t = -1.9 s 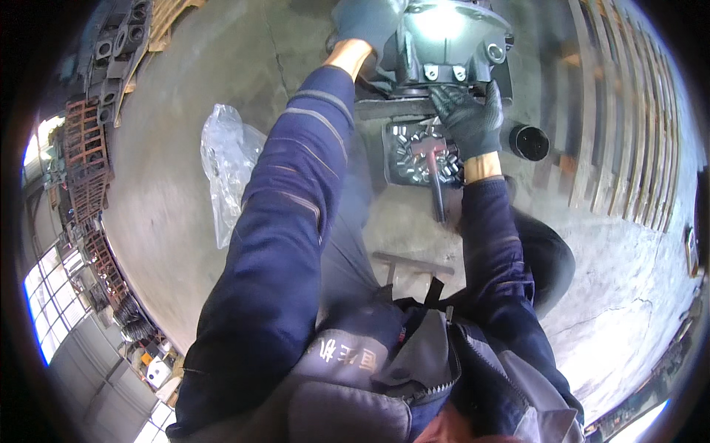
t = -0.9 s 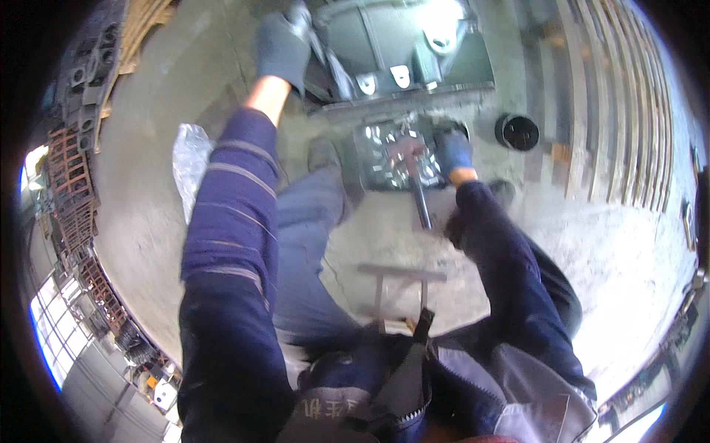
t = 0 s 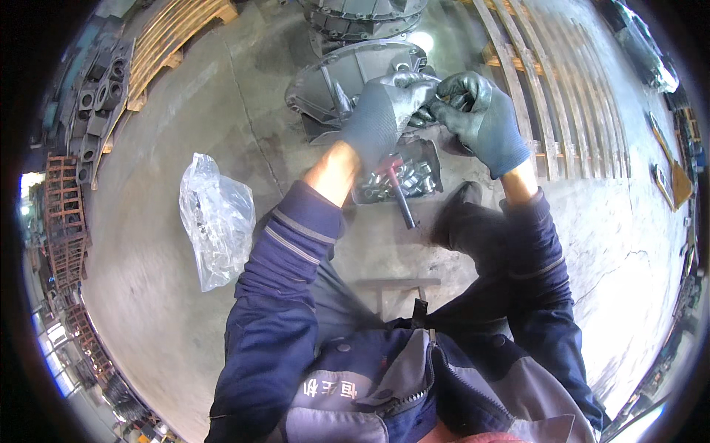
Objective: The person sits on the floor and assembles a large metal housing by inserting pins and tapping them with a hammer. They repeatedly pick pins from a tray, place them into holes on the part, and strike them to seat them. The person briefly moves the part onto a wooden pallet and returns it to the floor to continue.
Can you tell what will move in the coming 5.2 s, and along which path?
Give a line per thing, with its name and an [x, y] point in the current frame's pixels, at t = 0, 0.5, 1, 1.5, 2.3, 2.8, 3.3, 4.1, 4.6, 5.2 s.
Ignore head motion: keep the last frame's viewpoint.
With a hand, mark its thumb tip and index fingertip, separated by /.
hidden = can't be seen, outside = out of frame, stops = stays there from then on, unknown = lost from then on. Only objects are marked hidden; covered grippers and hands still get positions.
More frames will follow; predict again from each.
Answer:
brass-lined metal bushing: [439, 100] [417, 80] [419, 79] [445, 78] [446, 78] [449, 80] [457, 89] [481, 136] [471, 140] [471, 142]
left hand: [428, 90]/[436, 83] [398, 83]/[410, 79] [414, 86]/[410, 70] [426, 73]/[427, 64] [434, 76]/[435, 57] [434, 85]/[435, 67] [450, 89]/[450, 79] [374, 47]/[351, 45] unknown
right hand: [434, 108]/[442, 89] [417, 96]/[423, 66] [423, 96]/[426, 66] [442, 96]/[440, 72] [452, 86]/[448, 61] [453, 88]/[448, 66] [459, 96]/[456, 74] [476, 136]/[481, 133] [469, 141]/[472, 137] [472, 145]/[473, 143]

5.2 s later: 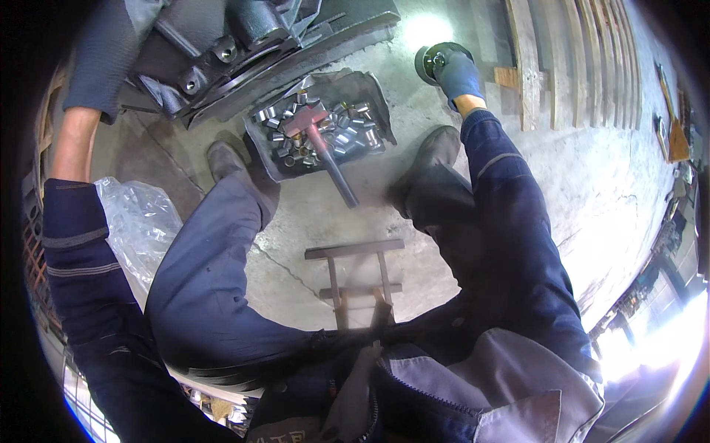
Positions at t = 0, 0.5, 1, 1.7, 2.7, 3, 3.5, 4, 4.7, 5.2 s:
large gray cast metal bell housing: [222, 39] [222, 39] [222, 39] [222, 39] [222, 39] [222, 39] [222, 24] [222, 21] [222, 25] [223, 43]
brass-lined metal bushing: [439, 60] [467, 51] outside outside outside outside outside outside stops
right hand: [441, 65]/[443, 60] [464, 50]/[469, 40] outside outside outside outside outside outside outside [367, 130]/[390, 118]

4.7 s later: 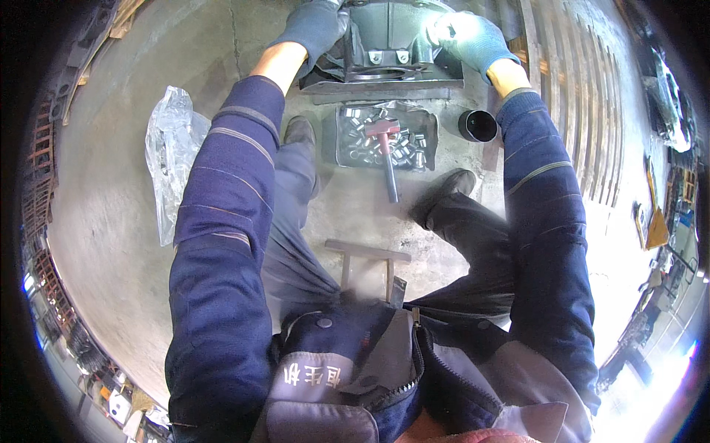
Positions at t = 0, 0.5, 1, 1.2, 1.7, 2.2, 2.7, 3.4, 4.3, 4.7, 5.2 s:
large gray cast metal bell housing: [386, 39] [376, 49] [387, 34] [389, 33] [391, 33] [390, 35] [385, 39] [361, 63] [388, 35] stops
red-headed hammer: [386, 152] [386, 152] [381, 150] [396, 149] [514, 44] [510, 35] [485, 58] [375, 160] stops
short steel driver pin: hidden hidden hidden hidden hidden hidden hidden hidden hidden [466, 83] [443, 25]
left hand: [343, 11]/outside outside outside outside outside outside outside outside outside stops
right hand: [438, 33]/[444, 23] [422, 150]/[436, 150] [371, 169]/[367, 175] [393, 170]/[386, 179] [489, 99]/[496, 100] [487, 88]/[497, 86] [475, 91]/[489, 89] [386, 169]/[390, 171] [404, 158]/[408, 160] [471, 89]/[458, 85] [445, 25]/[456, 25]

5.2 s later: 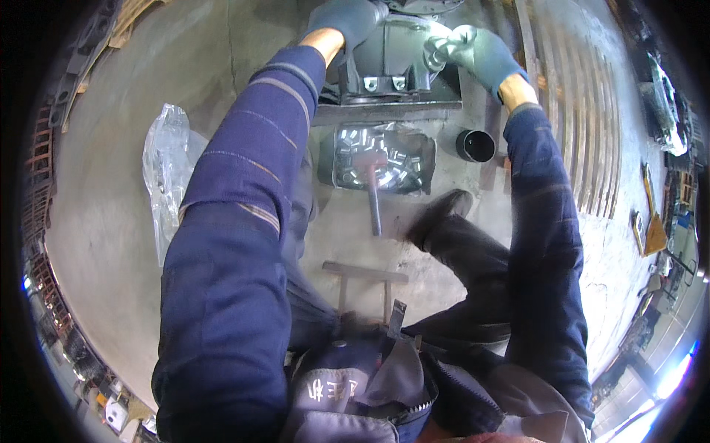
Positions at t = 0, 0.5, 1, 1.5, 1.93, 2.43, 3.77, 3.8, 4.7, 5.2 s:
large gray cast metal bell housing: [388, 55] [374, 77] [388, 55] [386, 53] [387, 55] [389, 54] [389, 54] [389, 55] [393, 55] [396, 56]
red-headed hammer: [372, 184] [372, 184] [412, 165] [479, 77] [613, 79] [633, 83] [571, 42] [601, 37] [483, 75] [483, 78]
short steel driver pin: [442, 47] [453, 57] [464, 68] stops
right hand: [444, 46]/[455, 46] [389, 190]/[393, 188] [402, 202]/[401, 198] [496, 113]/[510, 106] [541, 93]/[544, 88] [561, 75]/[557, 67] [559, 91]/[558, 84] [583, 78]/[576, 69] [502, 118]/[508, 114] [496, 127]/[503, 122]

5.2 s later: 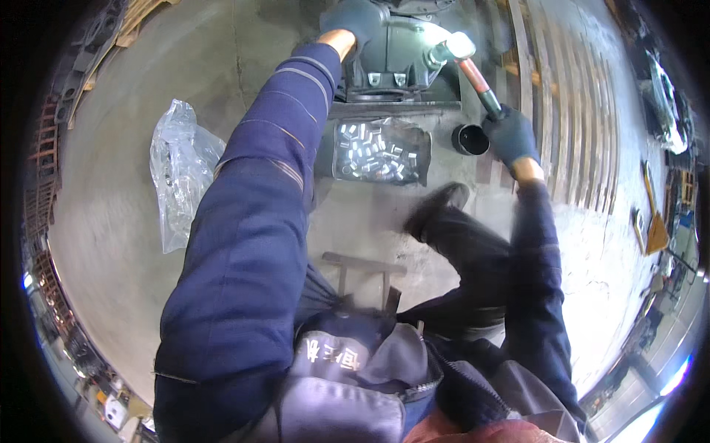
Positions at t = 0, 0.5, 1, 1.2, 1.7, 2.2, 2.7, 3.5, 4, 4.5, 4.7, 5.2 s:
large gray cast metal bell housing: [390, 53] [391, 54] [392, 55] [397, 56] [394, 58] [395, 57] [396, 58] [396, 59] [393, 58] [396, 74] [393, 77] [385, 76]
red-headed hammer: [470, 71] [466, 69] [540, 52] [492, 50] [465, 82] [470, 81] [405, 161] [387, 158] stops
short steel driver pin: [439, 54] [439, 54] [439, 54] [439, 54] [439, 54] [439, 54] [439, 54] [490, 62] hidden hidden hidden hidden
left hand: [386, 12]/[365, 15] [379, 7]/[368, 16] [385, 15]/[371, 20] [391, 16]/[371, 20] [393, 13]/[374, 16] [388, 11]/[371, 17] [386, 12]/[370, 17] [385, 11]/[368, 18] [382, 11]/[364, 18] [388, 18]/[368, 39] [389, 26]/[374, 38] [384, 48]/[375, 46]
right hand: [486, 118]/[493, 113] [496, 102]/[501, 98] [498, 89]/[505, 80] [503, 110]/[510, 116] [463, 133]/[474, 131] [469, 128]/[480, 129] [394, 197]/[400, 199] [461, 66]/[473, 59] [410, 159]/[415, 154] [406, 125]/[398, 124] [388, 130]/[402, 117] [425, 125]/[409, 117]

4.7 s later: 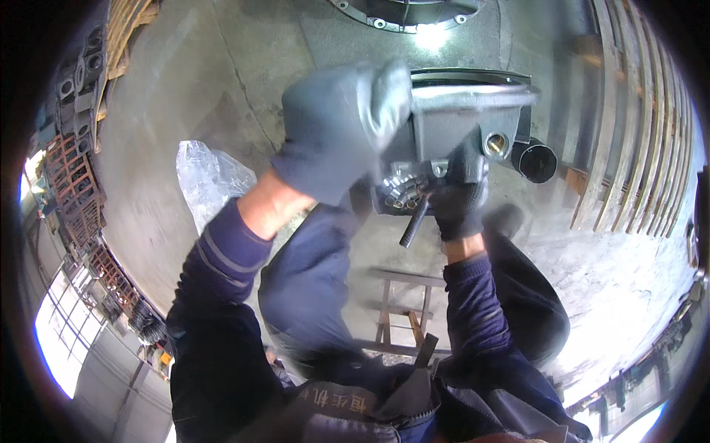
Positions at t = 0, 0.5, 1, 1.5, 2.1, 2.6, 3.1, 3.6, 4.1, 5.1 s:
large gray cast metal bell housing: [427, 127] [407, 39] hidden hidden hidden hidden hidden hidden hidden hidden
brass-lined metal bushing: [496, 144] [498, 143] [642, 281] hidden hidden hidden hidden hidden hidden hidden
left hand: [404, 73]/[382, 91] [400, 116]/[387, 109] [459, 175]/[453, 151] unknown
right hand: [427, 177]/[446, 158] [475, 168]/[456, 151] [481, 198]/[495, 181] [613, 332]/[619, 311] unknown

